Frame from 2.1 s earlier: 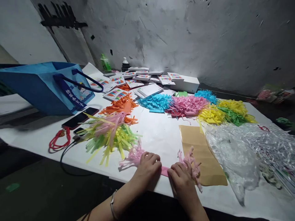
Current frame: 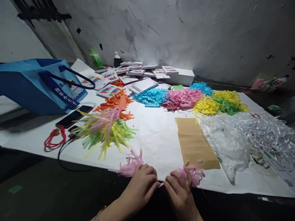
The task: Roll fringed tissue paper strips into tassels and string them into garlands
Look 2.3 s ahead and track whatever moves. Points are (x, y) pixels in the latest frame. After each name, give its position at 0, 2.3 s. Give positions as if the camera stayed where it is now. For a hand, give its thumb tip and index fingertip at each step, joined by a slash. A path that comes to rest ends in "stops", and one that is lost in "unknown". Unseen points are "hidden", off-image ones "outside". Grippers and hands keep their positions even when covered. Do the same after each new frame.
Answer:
pink fringed tissue strip: (161, 184) (213, 190)
left hand: (156, 182)/(158, 188) (212, 160)/(203, 166)
right hand: (170, 187)/(164, 186) (208, 169)/(200, 173)

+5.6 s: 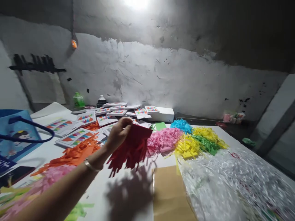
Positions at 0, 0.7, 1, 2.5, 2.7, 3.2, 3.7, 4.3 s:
stack of red fringed tissue: (134, 145) (130, 190) (127, 215) outside outside outside outside outside

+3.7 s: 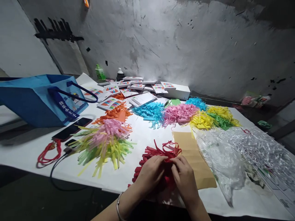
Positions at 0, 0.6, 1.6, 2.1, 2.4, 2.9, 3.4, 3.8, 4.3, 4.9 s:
stack of red fringed tissue: (159, 165) (159, 164) (146, 116) (164, 111) stops
red fringed tissue strip: hidden hidden hidden hidden (184, 162) (167, 172) (172, 183) (193, 163) (157, 171) (159, 174)
left hand: (163, 167)/(169, 161) (167, 164)/(167, 168) (140, 94)/(138, 96) (172, 117)/(171, 114) (187, 159)/(191, 156) (169, 161)/(168, 150) (167, 173)/(186, 196) (160, 175)/(164, 171) (145, 184)/(152, 177) (156, 190)/(156, 186)
right hand: (174, 164)/(168, 161) (175, 161)/(171, 150) unknown

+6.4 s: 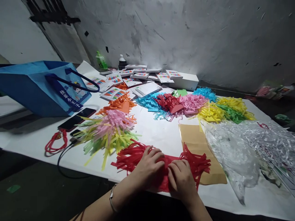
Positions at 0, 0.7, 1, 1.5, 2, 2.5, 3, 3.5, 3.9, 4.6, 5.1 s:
red fringed tissue strip: (166, 165) (166, 168) (165, 168) (165, 173) (166, 171) (163, 169) (163, 173) (162, 171) (161, 169) (165, 174) (165, 167)
left hand: (163, 166)/(165, 164) (160, 161)/(157, 164) (161, 166)/(161, 160) (160, 174)/(160, 176) (156, 168)/(158, 170) (159, 167)/(161, 167) (156, 172)/(156, 175) (156, 168)/(156, 168) (161, 171)/(159, 174) (159, 168)/(158, 171) (164, 170)/(164, 173)
right hand: (169, 167)/(167, 167) (178, 165)/(175, 165) (170, 170)/(167, 174) (174, 176)/(169, 175) (177, 170)/(173, 174) (167, 171)/(164, 169) (172, 175)/(170, 179) (167, 174)/(165, 179) (164, 173)/(162, 179) (175, 173)/(172, 177) (171, 171)/(165, 174)

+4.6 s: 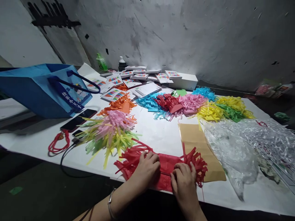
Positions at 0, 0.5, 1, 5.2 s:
red fringed tissue strip: (165, 172) (165, 164) (246, 189) (196, 201)
left hand: (159, 166)/(159, 169) (165, 168)/(165, 171) (162, 165)/(166, 169) (203, 195)/(197, 191)
right hand: (175, 171)/(172, 174) (170, 169)/(165, 172) (269, 198)/(260, 188) (215, 209)/(204, 202)

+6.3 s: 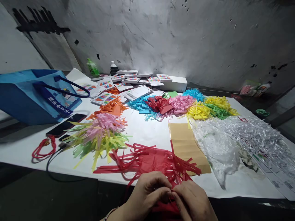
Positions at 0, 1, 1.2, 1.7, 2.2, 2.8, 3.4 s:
red fringed tissue strip: (168, 203) (150, 195) (95, 156) (82, 143) stops
red fringed tissue strip: (152, 161) (152, 161) (149, 162) (156, 163) (157, 167) (157, 172) (156, 166)
left hand: (169, 189)/(171, 191) (140, 167)/(141, 171) (82, 117)/(88, 115) (151, 174)/(155, 164) (152, 183)/(159, 166) (151, 181)/(154, 184) (147, 161)/(146, 163)
right hand: (178, 193)/(173, 198) (162, 193)/(159, 182) (156, 179)/(152, 168) (166, 187)/(160, 184) (159, 190)/(154, 177) (169, 188)/(162, 182) (166, 160)/(164, 157)

